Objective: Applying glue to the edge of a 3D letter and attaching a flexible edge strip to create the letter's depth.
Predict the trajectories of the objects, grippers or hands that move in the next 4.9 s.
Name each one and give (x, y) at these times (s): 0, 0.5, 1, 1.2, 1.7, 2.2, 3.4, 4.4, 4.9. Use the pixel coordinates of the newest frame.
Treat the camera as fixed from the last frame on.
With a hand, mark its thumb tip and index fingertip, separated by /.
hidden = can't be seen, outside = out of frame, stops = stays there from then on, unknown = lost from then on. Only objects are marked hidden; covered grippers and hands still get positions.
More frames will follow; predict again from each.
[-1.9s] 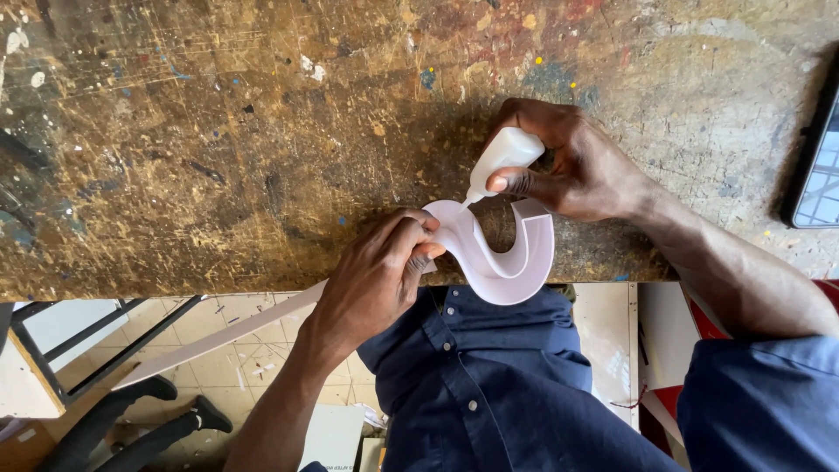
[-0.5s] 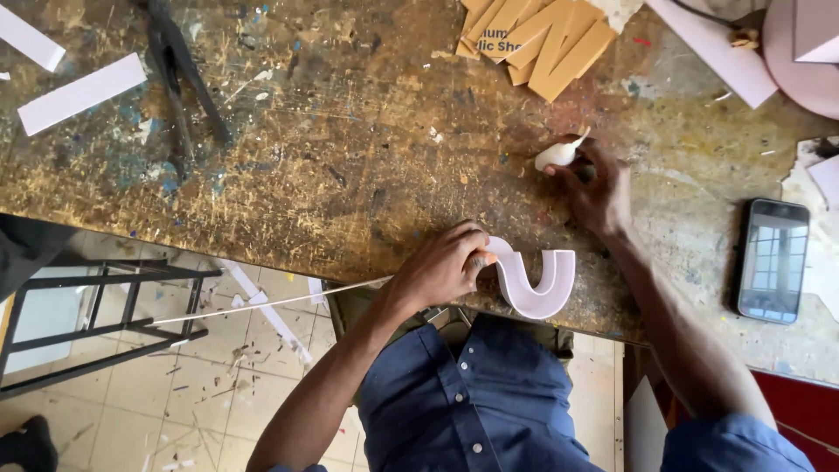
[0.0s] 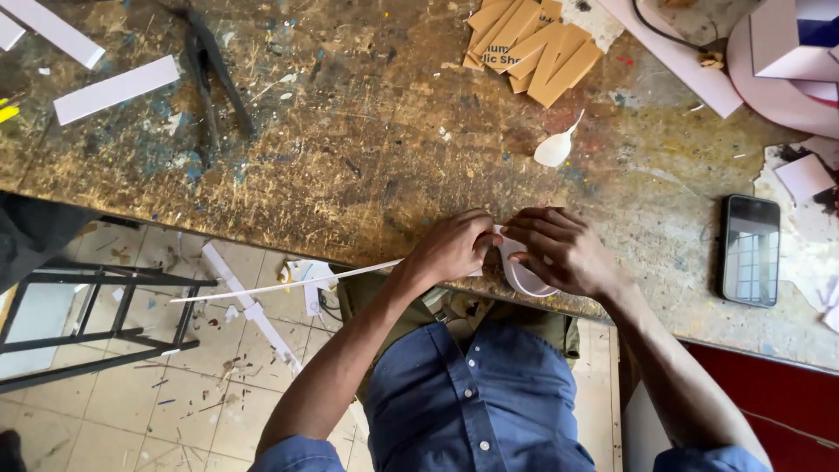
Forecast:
pale pink 3D letter S: (516, 265) (490, 265) (480, 250) stops
long flexible pale pink edge strip: (321, 278) (308, 272) (303, 214) (300, 230) (385, 268) (384, 286) (377, 306) (396, 309) (411, 323)
left hand: (494, 239)/(486, 245) (467, 231)/(473, 229) (442, 208)/(438, 223) (447, 214)/(443, 225) (452, 216)/(450, 232) (459, 216)/(454, 234) (459, 219)/(461, 231) (460, 219)/(463, 229) (464, 224)/(468, 223)
right hand: (510, 253)/(504, 235) (482, 245)/(481, 223) (483, 236)/(486, 223) (483, 228)/(482, 224) (483, 226)/(481, 223) (486, 228)/(482, 223) (485, 225)/(479, 217) stops

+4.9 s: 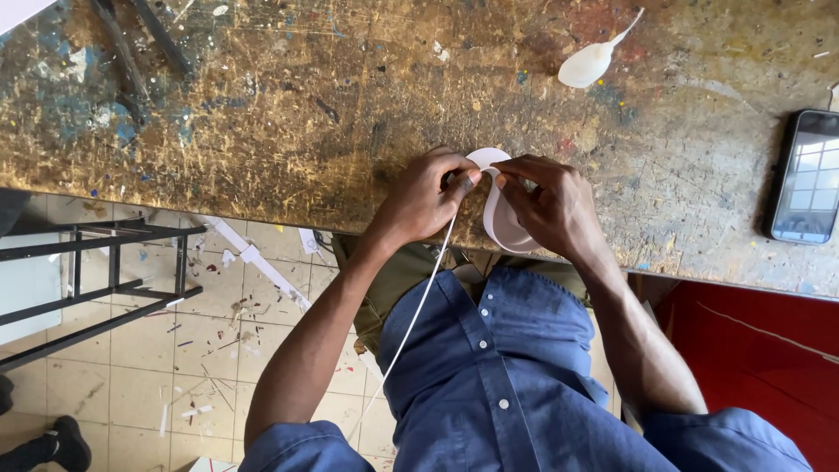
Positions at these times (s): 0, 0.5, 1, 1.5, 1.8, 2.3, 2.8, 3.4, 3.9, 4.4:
pale pink 3D letter S: (494, 203) (495, 204) (499, 202) (501, 206) (503, 205) (490, 217) (475, 215) (475, 212) stops
long flexible pale pink edge strip: (422, 299) (405, 298) (423, 294) (408, 304) (409, 302) (399, 249) (285, 251) (286, 254) (284, 235) (276, 210)
left hand: (477, 176)/(480, 172) (473, 174)/(479, 171) (474, 173)/(482, 173) (474, 175)/(482, 170) (474, 175)/(479, 170) (476, 174)/(482, 177) (482, 164)/(484, 174) (481, 169)/(473, 173) (468, 163)/(463, 177) (465, 157)/(458, 172)
right hand: (505, 181)/(493, 167) (506, 180)/(493, 166) (507, 180)/(496, 170) (517, 185)/(499, 165) (520, 178)/(500, 165) (523, 197)/(507, 179) (508, 211)/(506, 192) (498, 169)/(495, 172) (499, 164)/(494, 169) (495, 164)/(485, 165)

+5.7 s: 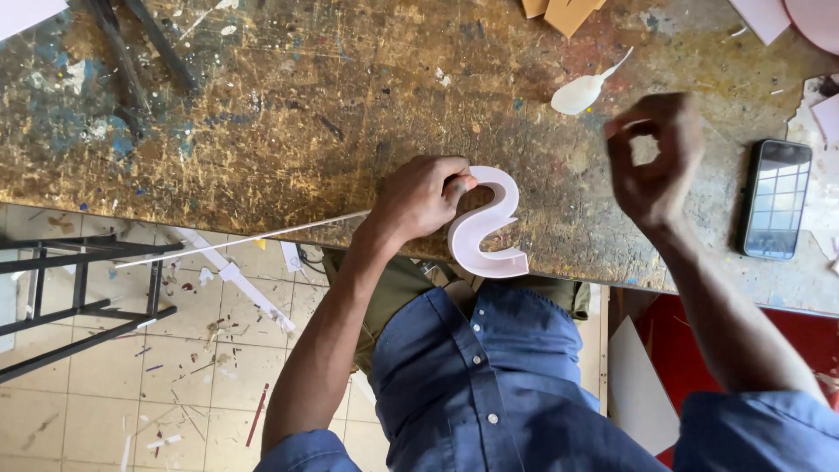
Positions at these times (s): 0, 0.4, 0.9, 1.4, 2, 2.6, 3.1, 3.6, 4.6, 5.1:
white glue bottle: (578, 93) (527, 127) (524, 145) (518, 198) (517, 208) (520, 198) stops
pale pink 3D letter S: (484, 222) (487, 221) (486, 214) (466, 230) stops
long flexible pale pink edge strip: (275, 232) (285, 229) (294, 231) (288, 238) (275, 189) (267, 175) (265, 170) (266, 172) (267, 170) (262, 175)
left hand: (477, 173)/(456, 194) (465, 179)/(461, 192) (470, 171)/(464, 190) (468, 179)/(456, 195) (468, 191)/(458, 194) (458, 185)/(457, 182) (457, 184)/(457, 184) (457, 184)/(458, 183) (456, 182)/(461, 182) (449, 186)/(463, 183)
right hand: (621, 124)/(619, 129) (541, 140)/(548, 116) (506, 173)/(505, 137) (489, 209)/(495, 198) (486, 212)/(492, 201) (490, 204)/(496, 195) stops

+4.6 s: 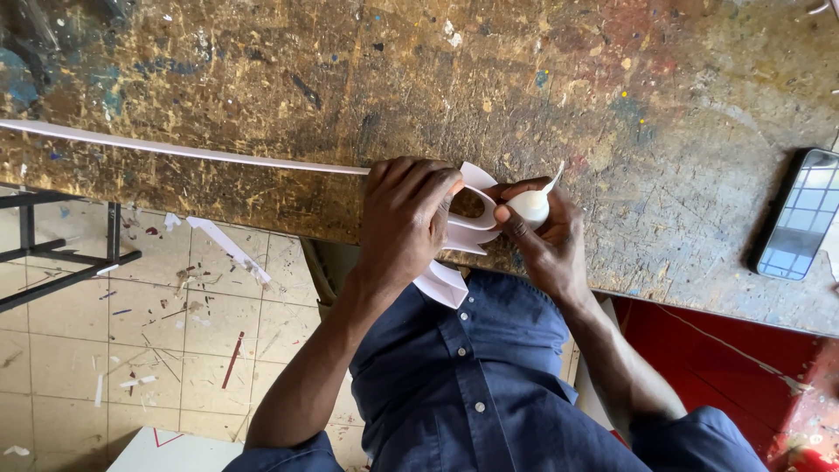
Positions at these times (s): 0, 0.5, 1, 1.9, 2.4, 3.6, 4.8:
white glue bottle: (530, 206) (529, 206) (538, 203) (572, 144) (567, 145) (576, 146) (617, 101)
pale pink 3D letter S: (465, 233) (466, 235) (470, 234) (478, 213) (478, 209) (479, 208) (477, 228)
long flexible pale pink edge strip: (216, 155) (210, 159) (220, 162) (268, 138) (280, 123) (286, 121) (265, 150)
left hand: (457, 183)/(463, 182) (448, 183)/(465, 182) (446, 186)/(464, 185) (443, 186)/(461, 178) (441, 179)/(461, 180) (436, 178)/(458, 181) (440, 188)/(463, 182)
right hand: (496, 205)/(504, 196) (497, 206)/(503, 197) (521, 213)/(520, 172) (567, 162)/(563, 136) (554, 163)/(553, 141) (557, 165)/(555, 142) (580, 118)/(616, 93)

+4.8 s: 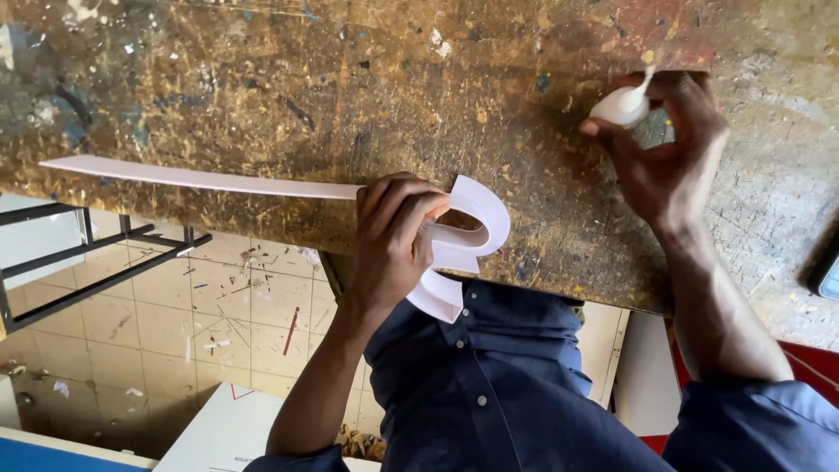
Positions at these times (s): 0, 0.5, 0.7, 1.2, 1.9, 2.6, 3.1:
pale pink 3D letter S: (459, 249) (455, 254) (444, 251) (441, 232) stops
long flexible pale pink edge strip: (243, 185) (224, 191) (234, 189) (262, 181) (268, 170) (274, 176) (277, 172)
left hand: (422, 209)/(444, 203) (413, 224)/(434, 216) (428, 203)/(436, 212) (411, 191)/(429, 199) (423, 190)/(419, 192) stops
right hand: (580, 127)/(624, 96) (630, 142)/(670, 118) (513, 208)/(507, 201) (477, 221)/(476, 208) stops

